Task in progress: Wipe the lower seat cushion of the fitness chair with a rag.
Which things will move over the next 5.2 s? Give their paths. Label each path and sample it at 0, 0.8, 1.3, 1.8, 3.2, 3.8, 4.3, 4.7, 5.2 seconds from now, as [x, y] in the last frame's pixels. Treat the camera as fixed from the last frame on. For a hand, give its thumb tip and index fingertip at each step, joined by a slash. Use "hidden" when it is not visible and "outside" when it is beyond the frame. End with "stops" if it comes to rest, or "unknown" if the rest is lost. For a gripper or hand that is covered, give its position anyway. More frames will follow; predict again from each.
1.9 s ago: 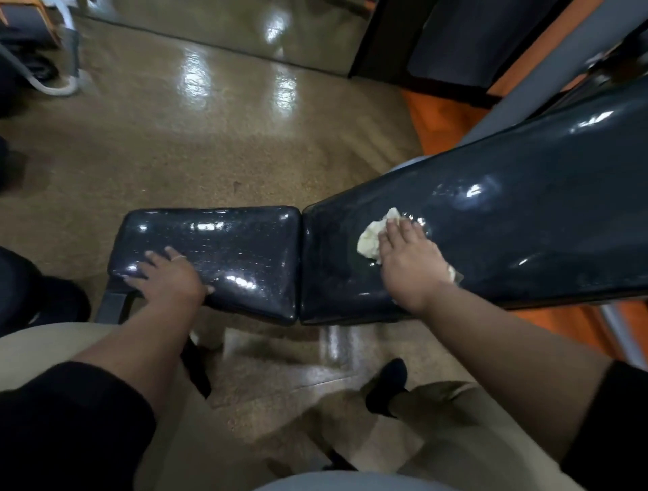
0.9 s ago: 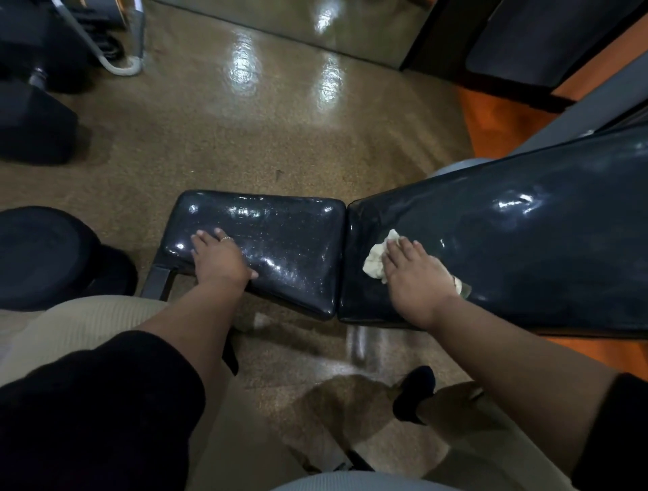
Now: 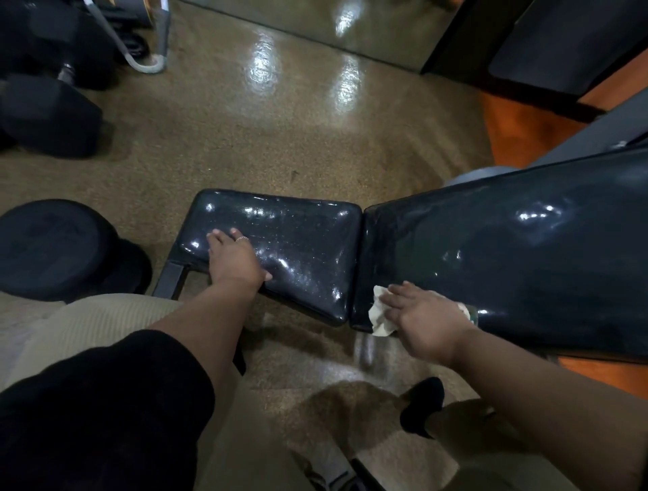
crumpled off-white rag: [385, 312] [359, 327] [361, 305] [368, 277] [382, 211] [366, 226] [461, 188] [439, 191] [377, 213]
right hand: [393, 321]/[374, 302] [367, 340]/[361, 335] [363, 319]/[358, 301] [367, 280]/[366, 278] [385, 217]/[389, 214] [370, 230]/[368, 224] [465, 200]/[475, 190] [446, 197]/[453, 193] [377, 219]/[378, 213]

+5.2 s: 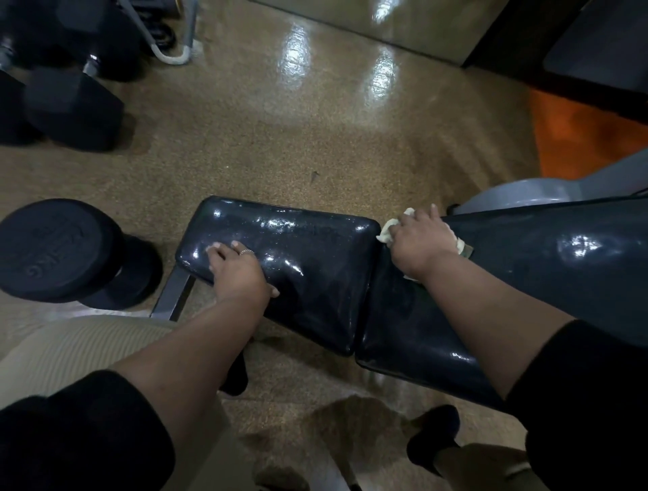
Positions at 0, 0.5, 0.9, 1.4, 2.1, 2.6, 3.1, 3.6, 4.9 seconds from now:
crumpled off-white rag: [395, 231] [374, 294] [422, 324] outside [435, 288] [393, 312] [359, 335] [345, 267] [366, 238]
left hand: [277, 289]/[228, 239] [276, 291]/[229, 241] [277, 291]/[229, 239] [276, 291]/[227, 241] [277, 292]/[232, 241] [347, 283]/[323, 240] [373, 304]/[371, 303] [333, 276]/[337, 236] [370, 258]/[379, 237]
right hand: [394, 239]/[396, 231] [370, 307]/[370, 289] [437, 361]/[434, 333] outside [439, 314]/[442, 286] [403, 277]/[394, 284] [363, 311]/[346, 304] [399, 369]/[373, 321] [381, 355]/[383, 321]

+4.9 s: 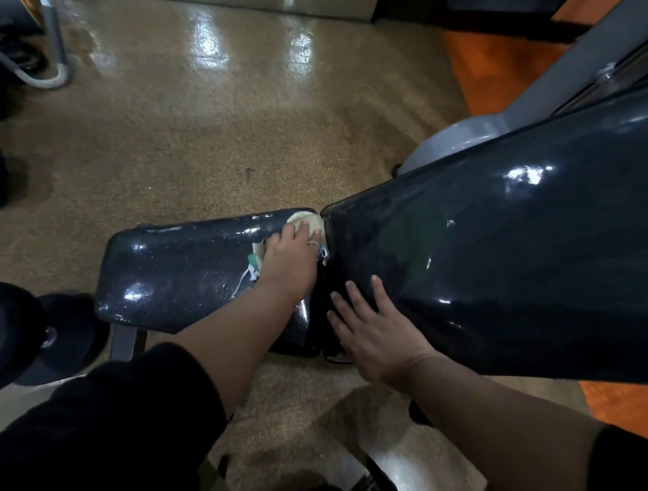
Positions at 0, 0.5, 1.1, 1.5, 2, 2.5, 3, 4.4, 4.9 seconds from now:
crumpled off-white rag: [303, 229] [302, 245] [305, 282] [302, 330] [307, 271] [302, 216] [252, 220] [290, 321] [242, 294]
left hand: [311, 248]/[317, 224] [309, 260]/[310, 247] [309, 292]/[306, 271] [308, 346]/[308, 330] [314, 289]/[318, 275] [309, 233]/[314, 213] [251, 235]/[255, 224] [303, 352]/[310, 313] [242, 315]/[241, 275]
right hand: [346, 345]/[341, 309] [345, 340]/[344, 309] [338, 344]/[324, 300] [336, 342]/[323, 300] [336, 341]/[323, 299] [346, 341]/[341, 309] [343, 342]/[337, 301] [334, 341]/[326, 302] [335, 342]/[325, 302]

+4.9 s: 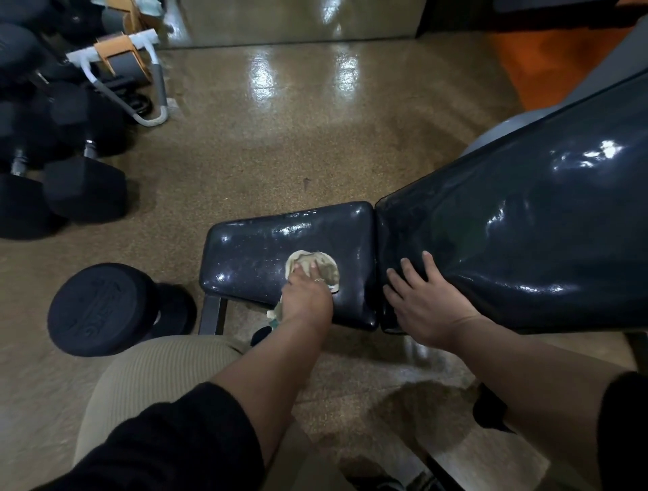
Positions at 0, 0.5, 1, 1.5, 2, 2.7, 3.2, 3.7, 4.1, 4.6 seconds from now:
crumpled off-white rag: [311, 271] [360, 292] [341, 231] [326, 212] [322, 269] [318, 259] [311, 215] [303, 253] [299, 291] [302, 273]
left hand: [312, 289]/[309, 257] [364, 305]/[367, 287] [336, 244]/[344, 220] [322, 220]/[330, 201] [313, 285]/[321, 264] [315, 269]/[315, 263] [308, 232]/[309, 219] [293, 265]/[299, 261] [294, 302]/[298, 285] [293, 285]/[299, 274]
right hand: [392, 312]/[383, 279] [406, 318]/[399, 285] [402, 314]/[397, 283] [398, 316]/[395, 283] [401, 316]/[396, 284] [402, 316]/[398, 285] [396, 311]/[391, 280] [405, 317]/[400, 285] [407, 320]/[404, 289] [406, 316]/[406, 290]

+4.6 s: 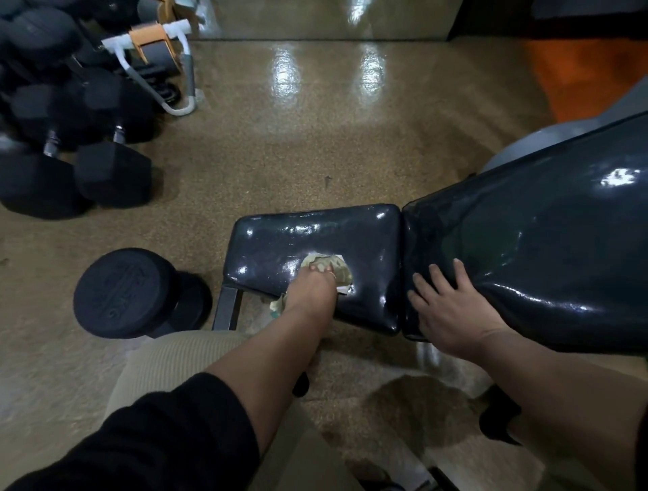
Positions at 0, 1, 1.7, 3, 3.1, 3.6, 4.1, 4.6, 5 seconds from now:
crumpled off-white rag: [325, 272] [322, 216] [304, 279] [297, 218] [289, 224] [278, 264] [279, 254] [287, 224] [292, 216]
left hand: [317, 284]/[321, 273] [322, 233]/[319, 225] [303, 298]/[302, 275] [291, 225]/[297, 222] [286, 231]/[287, 229] [277, 281]/[275, 274] [276, 271]/[278, 263] [301, 232]/[301, 230] [294, 222]/[299, 221]
right hand: [429, 324]/[429, 297] [423, 322]/[419, 290] [427, 325]/[425, 294] [418, 315]/[421, 293] [418, 315]/[421, 292] [423, 322]/[421, 294] [429, 328]/[427, 298] [418, 315]/[422, 294] [423, 327]/[422, 294]

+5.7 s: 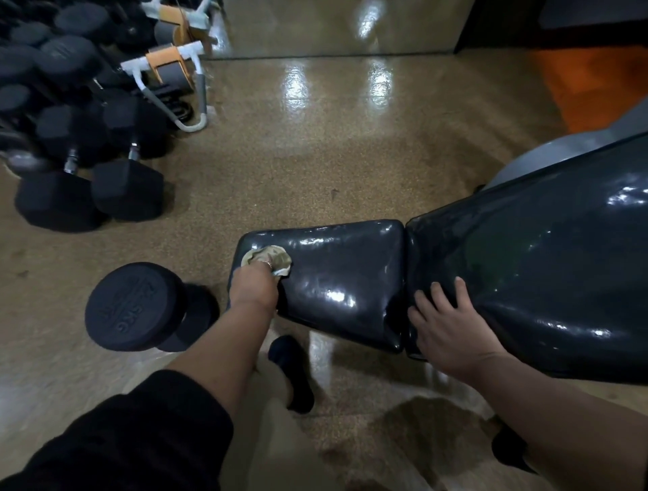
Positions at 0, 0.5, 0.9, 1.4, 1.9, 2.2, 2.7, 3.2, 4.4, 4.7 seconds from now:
crumpled off-white rag: [266, 261] [268, 234] [249, 251] [254, 279] [258, 247] [300, 246] [377, 236] [369, 279] [254, 263] [273, 255]
left hand: [266, 273]/[263, 275] [265, 240]/[261, 239] [252, 265]/[243, 258] [292, 289]/[282, 288] [275, 259]/[253, 248] [311, 258]/[308, 238] [392, 251]/[403, 227] [387, 301]/[398, 289] [268, 261]/[244, 248] [289, 268]/[275, 241]

